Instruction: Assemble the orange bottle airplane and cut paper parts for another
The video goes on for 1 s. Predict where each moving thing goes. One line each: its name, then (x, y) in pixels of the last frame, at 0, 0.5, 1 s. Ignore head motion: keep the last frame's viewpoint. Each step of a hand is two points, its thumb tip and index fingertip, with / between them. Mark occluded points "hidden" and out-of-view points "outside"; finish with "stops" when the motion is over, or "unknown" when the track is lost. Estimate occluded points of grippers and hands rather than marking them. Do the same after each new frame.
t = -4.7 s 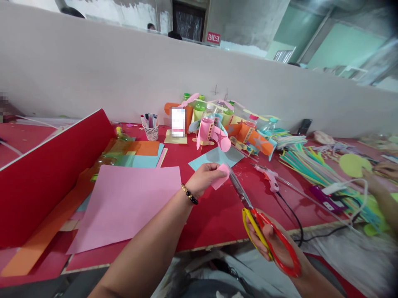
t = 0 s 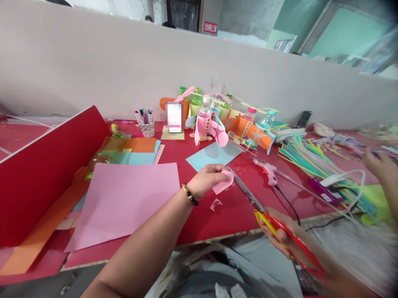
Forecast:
red and yellow scissors: hidden (260, 211) (257, 174)
small folded pink paper piece: (224, 182) (223, 174) (221, 169)
left hand: (233, 179)/(228, 180) (230, 168)/(224, 171) (225, 162)/(218, 166)

